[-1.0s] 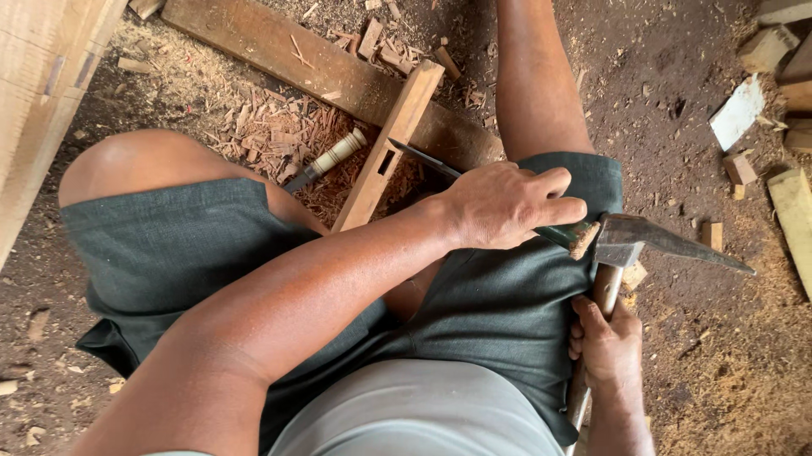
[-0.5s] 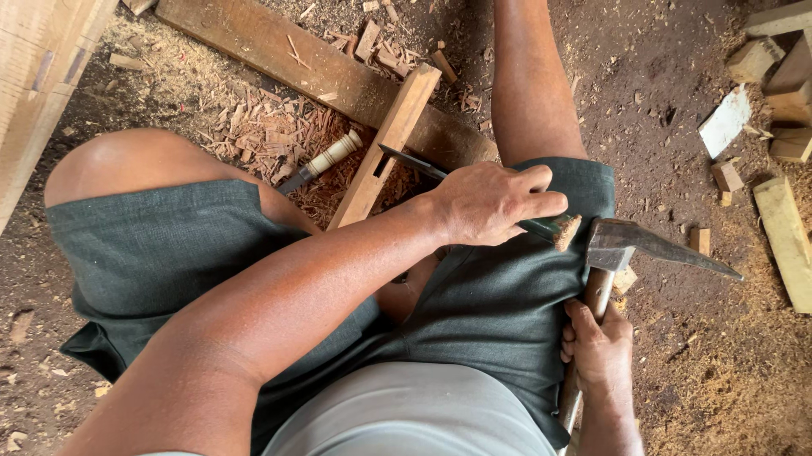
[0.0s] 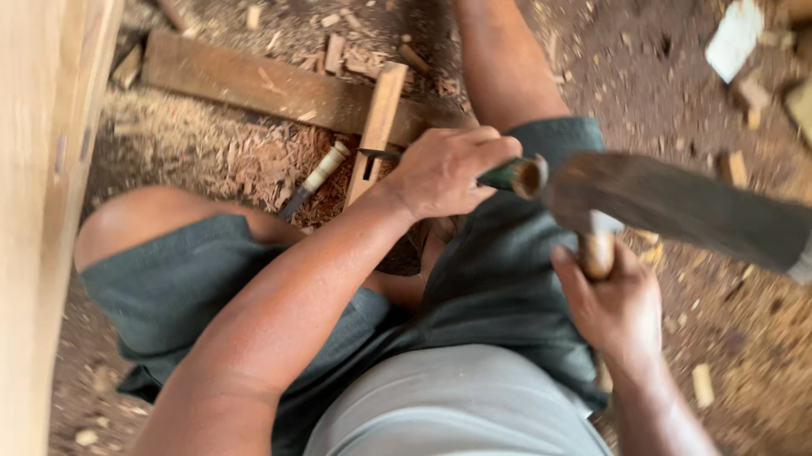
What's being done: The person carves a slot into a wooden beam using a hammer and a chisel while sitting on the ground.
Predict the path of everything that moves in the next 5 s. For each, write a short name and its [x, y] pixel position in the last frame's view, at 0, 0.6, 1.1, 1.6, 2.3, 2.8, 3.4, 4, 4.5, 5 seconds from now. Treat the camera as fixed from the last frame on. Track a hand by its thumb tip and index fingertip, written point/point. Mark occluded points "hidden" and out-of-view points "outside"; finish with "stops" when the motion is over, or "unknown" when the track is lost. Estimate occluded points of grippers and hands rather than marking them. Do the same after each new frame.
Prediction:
green-handled chisel: [463, 170] [477, 154] [474, 194] [464, 184] [396, 82] [450, 138] [486, 146] [484, 151] [484, 143] [487, 142]
adze-style hammer with wooden handle: [596, 243] [593, 240] [612, 228] [607, 229] [602, 254] [602, 240] [600, 228] stops
left hand: [500, 187]/[511, 156] [502, 187]/[489, 130] [521, 195]/[516, 193] [511, 178]/[502, 175] [438, 88]/[424, 57] [488, 164]/[477, 129] [505, 182]/[486, 150] [503, 188]/[495, 157] [493, 176]/[468, 153] [498, 175]/[474, 150]
right hand: [556, 252]/[578, 254] [568, 261]/[579, 277] [581, 249]/[590, 260] [578, 249]/[587, 260] [570, 262]/[587, 271] [573, 255]/[590, 269] [571, 244]/[585, 259] stops

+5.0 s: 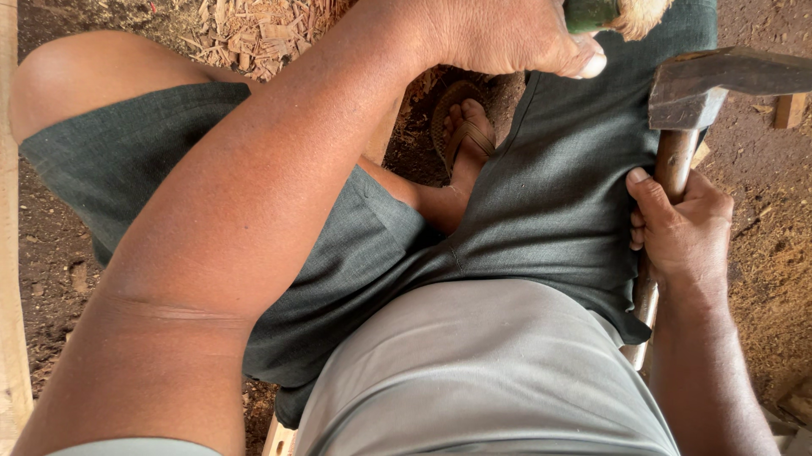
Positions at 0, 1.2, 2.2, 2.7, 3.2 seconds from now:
green-handled chisel: [585, 14] outside stops
left hand: [593, 63]/[557, 29] [612, 52]/[620, 15] [605, 49]/[573, 11] stops

